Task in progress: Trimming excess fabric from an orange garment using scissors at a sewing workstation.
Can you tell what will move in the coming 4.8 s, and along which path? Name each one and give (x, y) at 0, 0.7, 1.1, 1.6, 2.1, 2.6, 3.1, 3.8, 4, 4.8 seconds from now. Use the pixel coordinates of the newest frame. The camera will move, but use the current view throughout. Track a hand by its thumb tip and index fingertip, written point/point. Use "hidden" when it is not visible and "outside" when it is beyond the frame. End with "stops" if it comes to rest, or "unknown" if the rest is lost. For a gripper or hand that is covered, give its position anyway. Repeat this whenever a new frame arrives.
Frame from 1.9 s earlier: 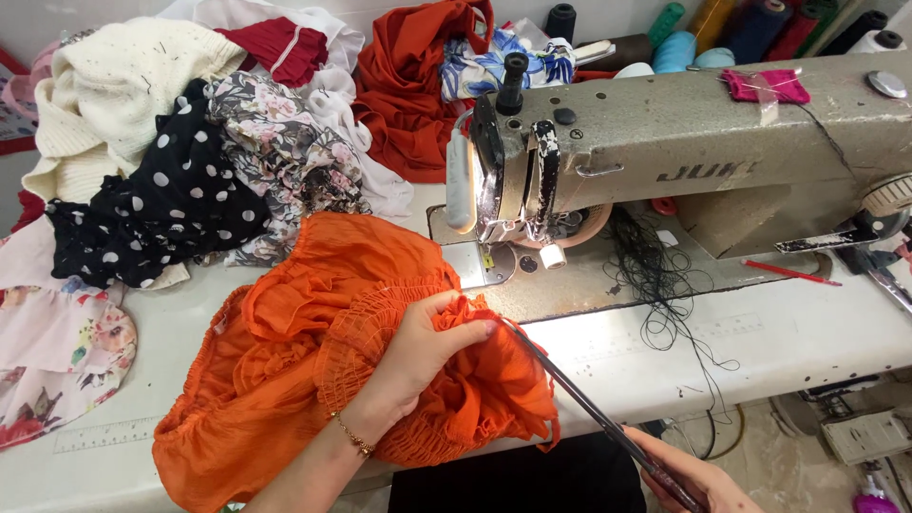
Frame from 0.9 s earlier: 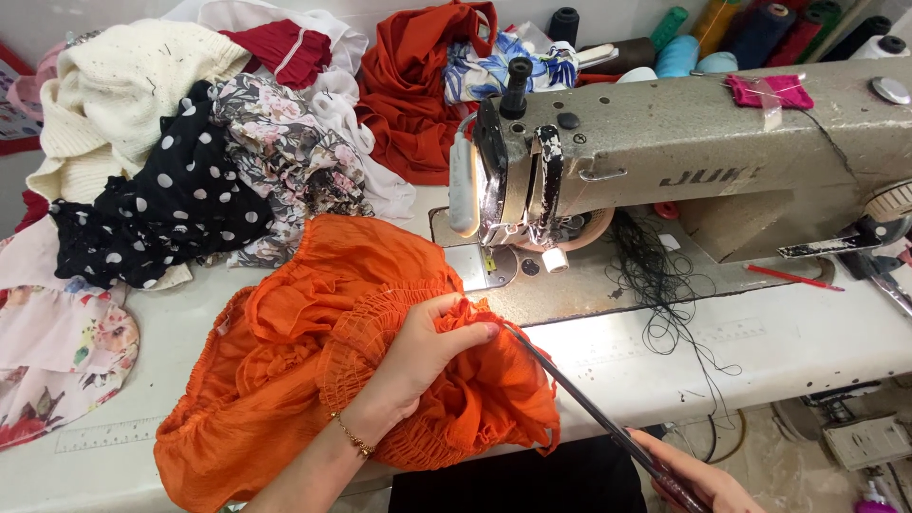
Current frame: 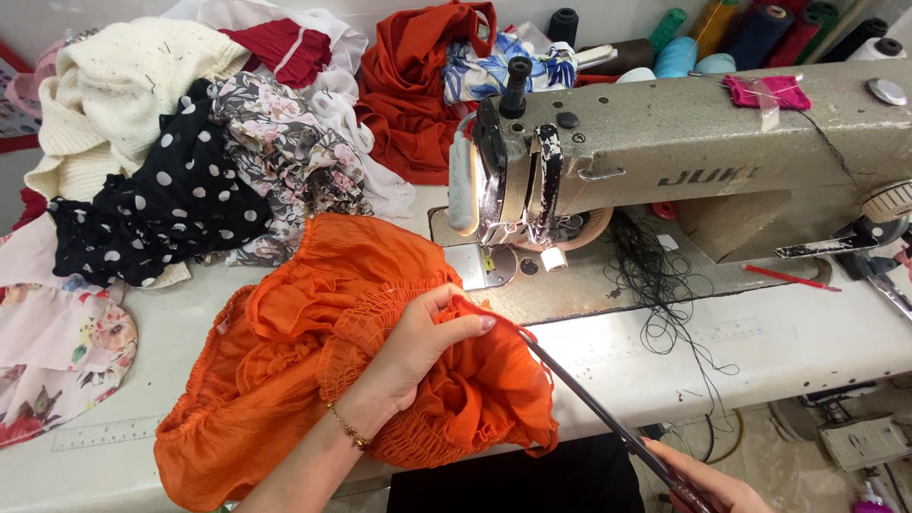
large tailor's scissors: (634, 445) (630, 465) (632, 466) (619, 439) (616, 433) (619, 439) (619, 436) (619, 444) (617, 442) (615, 438)
left hand: (485, 321)/(481, 316) (489, 327)/(489, 320) (490, 328)/(496, 320) (492, 333)/(488, 321) (491, 341)/(485, 325) (491, 343)/(487, 330) (493, 345)/(488, 329) (484, 340)/(476, 325) stops
right hand: (679, 503)/(649, 439) outside/(632, 458) outside/(613, 439) (648, 481)/(621, 427) (649, 483)/(623, 429) (657, 481)/(628, 428) (659, 479)/(632, 433) (665, 486)/(637, 444) (660, 491)/(630, 439) (652, 483)/(632, 439)

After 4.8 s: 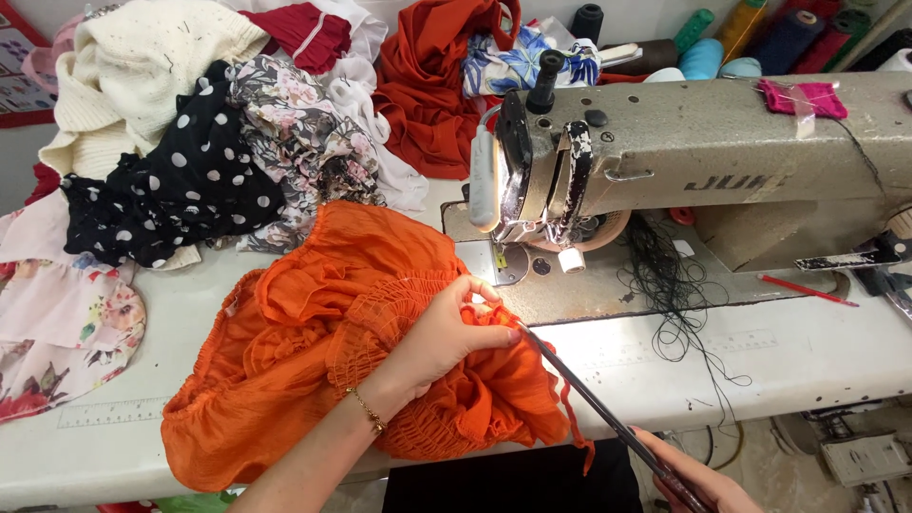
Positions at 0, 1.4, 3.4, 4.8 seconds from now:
orange garment: (356, 342) (365, 342) (404, 309) (342, 364)
large tailor's scissors: (627, 436) (628, 446) (622, 298) (666, 309)
left hand: (511, 332)/(497, 305) (517, 332)/(496, 303) (426, 359)/(419, 330) (400, 365)/(399, 352)
right hand: (664, 483)/(645, 438) (681, 508)/(639, 438) (692, 339)/(680, 282) (515, 347)/(503, 348)

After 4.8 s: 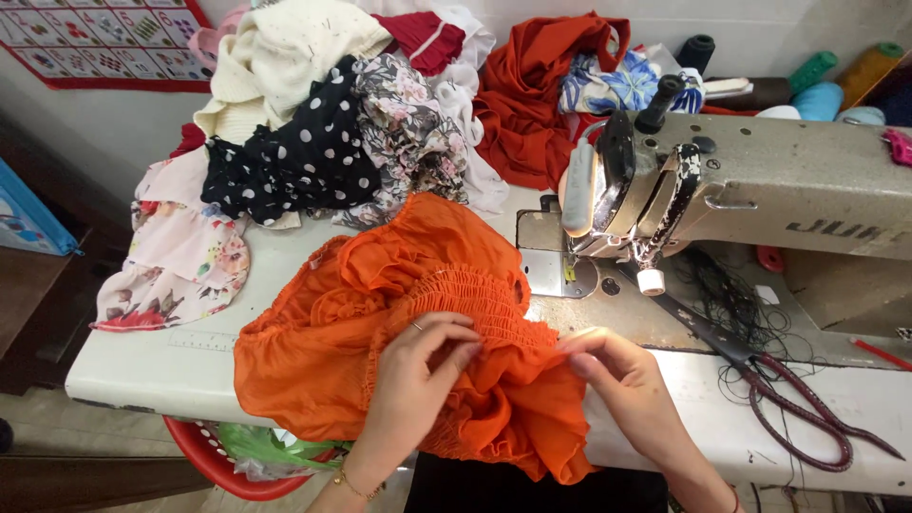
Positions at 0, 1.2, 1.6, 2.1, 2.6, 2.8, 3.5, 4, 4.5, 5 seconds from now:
orange garment: (413, 335) (437, 328) (445, 324) (448, 320) (466, 303) (470, 308) (457, 314) (464, 311) (460, 317) (457, 318)
large tailor's scissors: (741, 356) (741, 356) (741, 356) (741, 356) (741, 356) (753, 359) (739, 483) outside (657, 488) (654, 484)
left hand: (468, 346)/(468, 335) (533, 289)/(534, 294) (556, 301)/(559, 306) (572, 312)/(570, 310) (581, 325)/(571, 308) (578, 322)/(578, 302) (578, 332)/(578, 317) (580, 325)/(578, 314) (581, 330)/(575, 320) (580, 329)/(576, 321)
right hand: (578, 356)/(566, 355) (580, 356)/(574, 352) (585, 363)/(582, 348) (636, 390)/(640, 385) (785, 409)/(805, 367) (810, 429)/(818, 376) outside/(775, 504) outside outside/(672, 488) outside/(665, 475)

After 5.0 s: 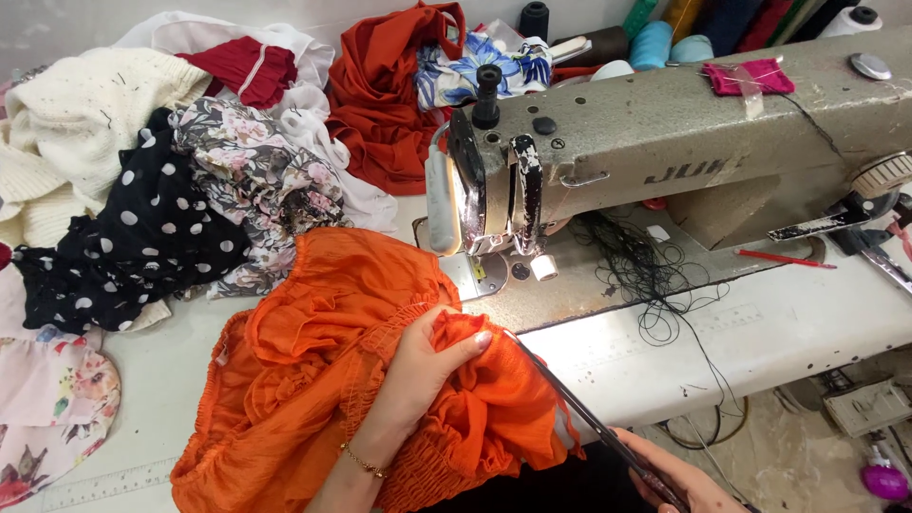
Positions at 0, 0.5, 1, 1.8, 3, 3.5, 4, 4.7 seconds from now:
large tailor's scissors: (610, 439) (609, 438) (611, 436) (616, 440) (628, 442) (625, 426) stops
right hand: (649, 492)/(615, 430) (646, 491)/(610, 428) (649, 490)/(616, 431) (679, 498)/(637, 439) (671, 502)/(644, 436) (672, 482)/(638, 415) (679, 476)/(642, 407) (682, 496)/(648, 435)

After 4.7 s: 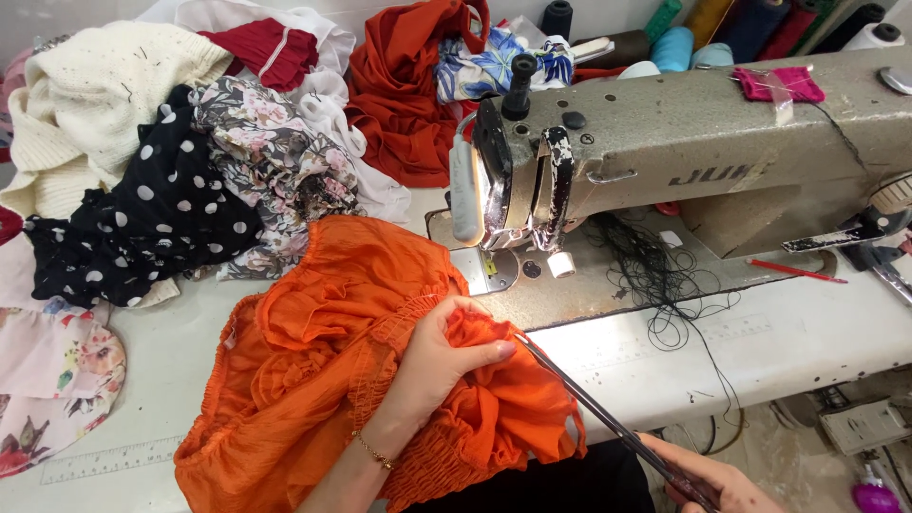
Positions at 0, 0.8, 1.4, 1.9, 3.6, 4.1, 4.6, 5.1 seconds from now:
orange garment: (370, 362) (364, 365) (364, 368) (362, 366) (356, 362) stops
large tailor's scissors: (630, 437) (630, 443) (621, 433) (628, 438) hidden hidden (609, 428) (608, 430)

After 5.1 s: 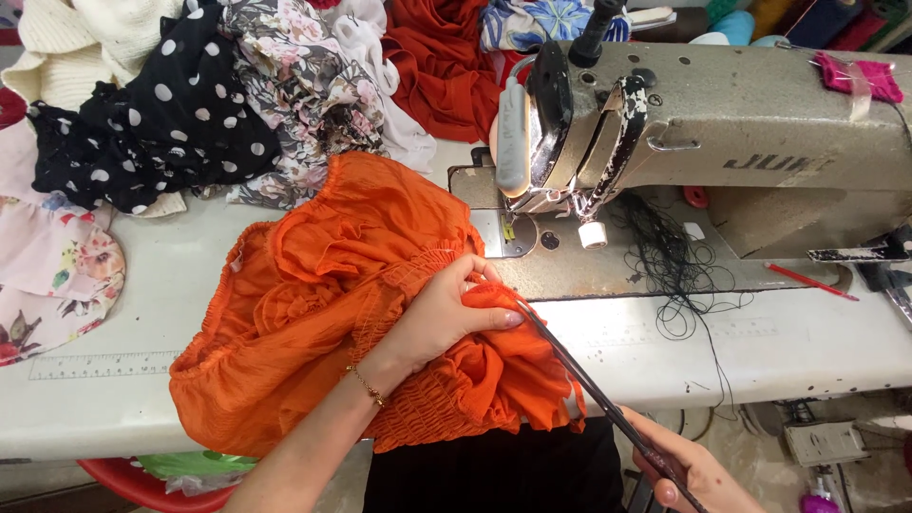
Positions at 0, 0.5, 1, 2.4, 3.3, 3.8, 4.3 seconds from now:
orange garment: (368, 306) (370, 307) (370, 307) (379, 310) (374, 343) (370, 320) (396, 340)
large tailor's scissors: (614, 413) (621, 417) (626, 419) (698, 313) (721, 340) stops
left hand: (513, 314)/(498, 289) (517, 322)/(501, 290) (516, 319)/(504, 285) (523, 326)/(513, 290) (461, 442)/(425, 463) (310, 387)/(303, 357) (231, 305)/(197, 282)
right hand: (656, 472)/(623, 417) (660, 476)/(628, 420) (666, 477)/(637, 420) (696, 362)/(712, 304) (643, 336)/(624, 295) (509, 317)/(493, 312) (535, 315)/(529, 301)

